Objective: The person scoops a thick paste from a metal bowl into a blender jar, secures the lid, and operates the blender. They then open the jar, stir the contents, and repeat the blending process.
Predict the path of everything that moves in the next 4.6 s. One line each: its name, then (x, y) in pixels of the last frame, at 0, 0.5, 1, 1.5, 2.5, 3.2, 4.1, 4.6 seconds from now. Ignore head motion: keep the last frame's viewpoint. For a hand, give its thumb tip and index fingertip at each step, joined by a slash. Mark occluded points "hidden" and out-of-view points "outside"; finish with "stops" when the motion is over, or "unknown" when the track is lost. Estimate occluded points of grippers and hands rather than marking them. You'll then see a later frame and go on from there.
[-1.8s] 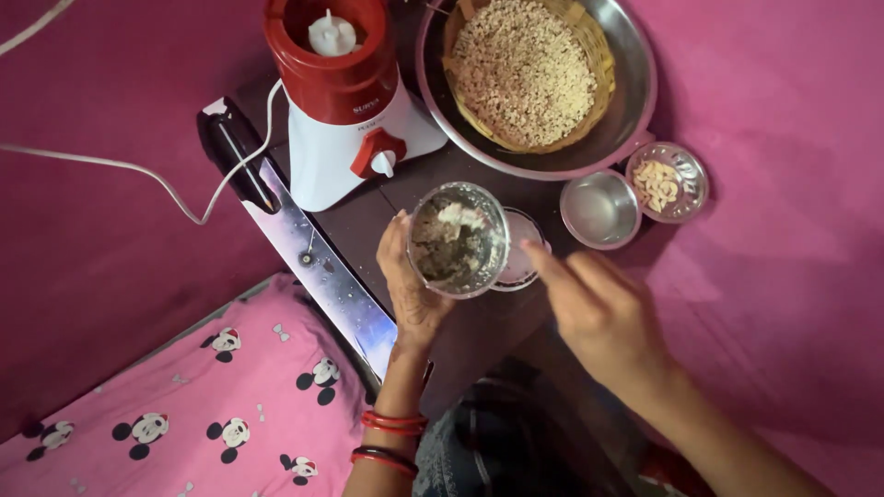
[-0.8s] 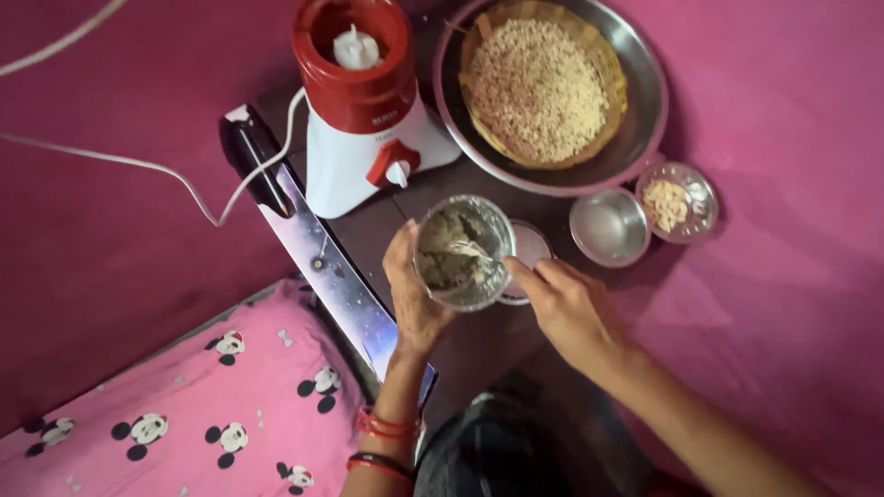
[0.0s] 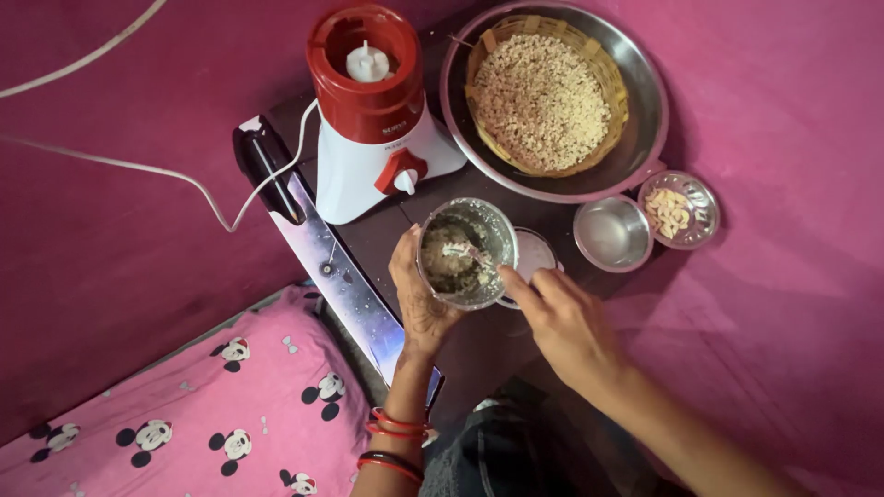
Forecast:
steel blender jar: (467, 253) (467, 250) (471, 257) (464, 256) (471, 255) (465, 249) (438, 239) (428, 241)
metal spoon: (482, 261) (490, 245) (491, 235) (484, 268) (497, 278) (591, 236) (684, 241) (684, 241)
white plastic jar lid: (532, 258) (532, 258) (532, 258) (532, 258) (532, 258) (532, 258) (532, 258) (558, 243)
left hand: (484, 289)/(416, 232) (486, 295)/(418, 232) (480, 295)/(420, 236) (481, 288)/(412, 238) (478, 292)/(418, 239) (482, 284)/(415, 232) (464, 296)/(392, 219) (450, 312)/(334, 226)
right hand: (536, 300)/(506, 266) (545, 288)/(514, 257) (550, 265)/(522, 237) (539, 306)/(519, 282) (542, 297)/(517, 265) (627, 276)/(617, 254) (583, 290)/(574, 283) (624, 253)/(617, 252)

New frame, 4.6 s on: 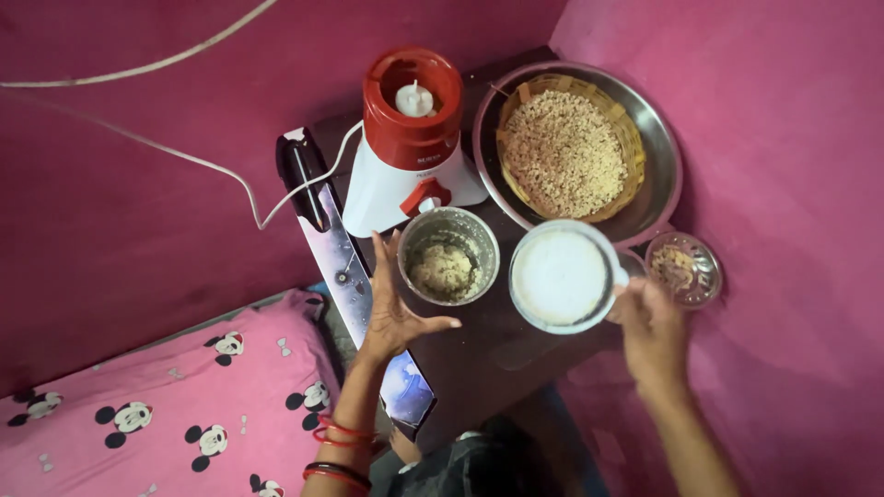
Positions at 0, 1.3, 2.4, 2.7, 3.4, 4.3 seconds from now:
steel blender jar: (447, 257) hidden (429, 77) (420, 63) (429, 59) (412, 71)
white plastic jar lid: (564, 276) (444, 256) outside outside outside outside
left hand: (457, 324)/(367, 231) (404, 275)/(349, 221) outside outside (412, 19)/(374, 20) (406, 11)/outside
right hand: (619, 294)/(613, 293) (472, 273)/(464, 209) outside outside outside outside

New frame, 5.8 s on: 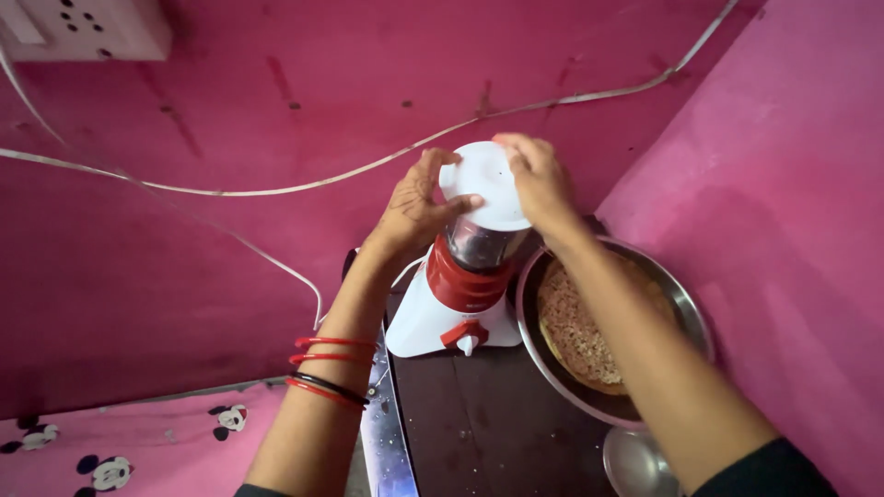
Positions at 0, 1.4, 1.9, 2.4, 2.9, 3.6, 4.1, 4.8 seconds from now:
steel blender jar: (482, 240) (486, 258) (491, 259) stops
white plastic jar lid: (490, 184) (499, 201) (500, 203) (493, 198) (515, 178) (503, 171) (512, 195) (539, 220)
left hand: (479, 205)/(458, 153) (486, 213)/(476, 164) (495, 218)/(466, 168) (491, 221)/(497, 202) (492, 205)/(485, 167) (494, 203)/(489, 152) (514, 213)/(507, 141) (518, 235)/(539, 181)
right hand: (513, 156)/(505, 140) (525, 166)/(527, 164) (521, 169)/(516, 166) (522, 163)/(535, 139) (138, 23)/outside outside (493, 265)/(498, 267) (461, 372)/(467, 369)

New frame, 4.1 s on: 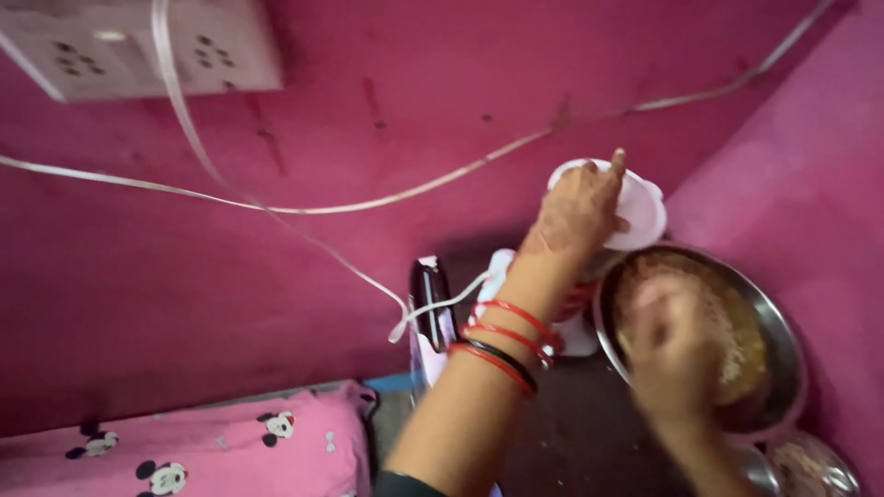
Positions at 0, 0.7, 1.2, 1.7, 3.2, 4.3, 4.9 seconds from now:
white plastic jar lid: (622, 207) (655, 233) (648, 235) (657, 231) (658, 231) (657, 233) (643, 221)
left hand: (622, 224)/(618, 152) (633, 248)/(654, 193) (624, 255)/(649, 198) (637, 260)/(658, 197) (639, 257)/(658, 201) (638, 260)/(654, 210) (619, 237)/(641, 195)
right hand: (646, 286)/(643, 287) (539, 380)/(544, 377) (541, 366)/(531, 380) (542, 370)/(534, 376) stops

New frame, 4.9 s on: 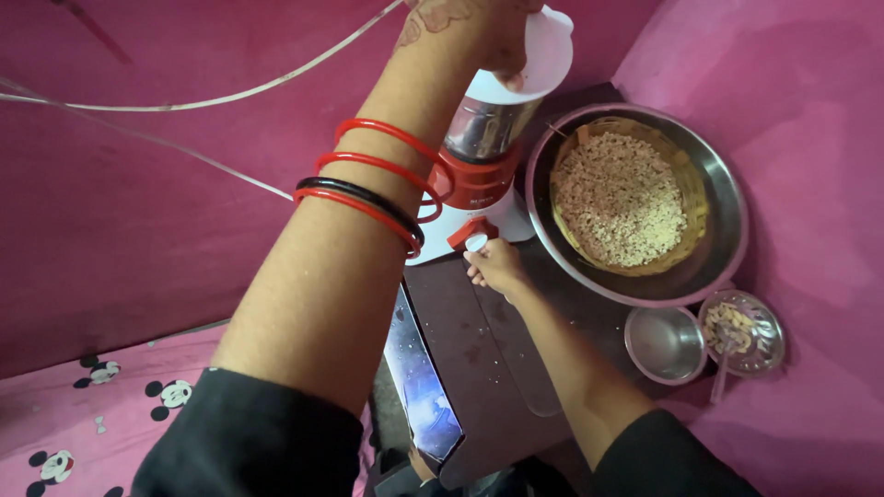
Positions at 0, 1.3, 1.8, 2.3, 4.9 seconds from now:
left hand: (506, 79)/(527, 18) (517, 77)/(510, 41) unknown
right hand: (468, 253)/(471, 263) (481, 253)/(488, 247) (476, 249)/(483, 247) (479, 249)/(476, 263) (474, 249)/(470, 258)

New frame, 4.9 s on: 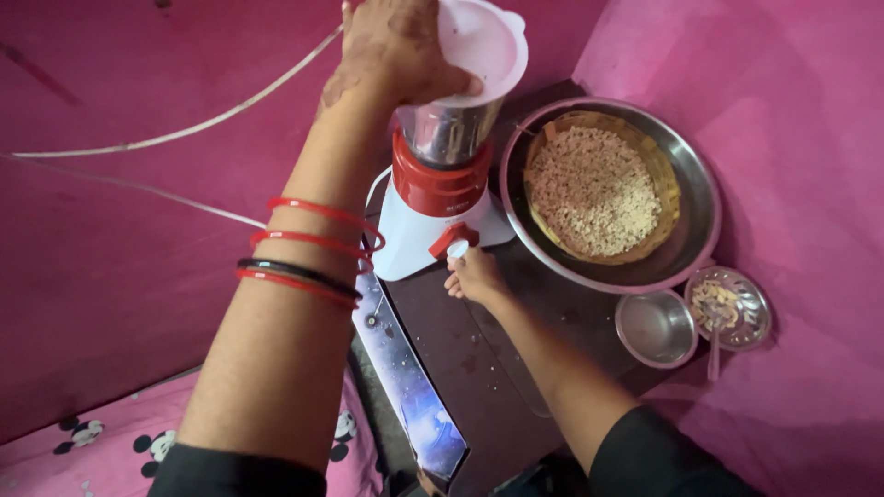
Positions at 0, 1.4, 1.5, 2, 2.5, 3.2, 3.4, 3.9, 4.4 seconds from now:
right hand: (454, 260)/(452, 270) (456, 267)/(462, 269) (455, 264)/(460, 273) (459, 253)/(453, 273) (459, 255)/(452, 274) (451, 257)/(452, 270) (449, 260)/(453, 270) (452, 259)/(454, 265) (458, 260)/(468, 258)

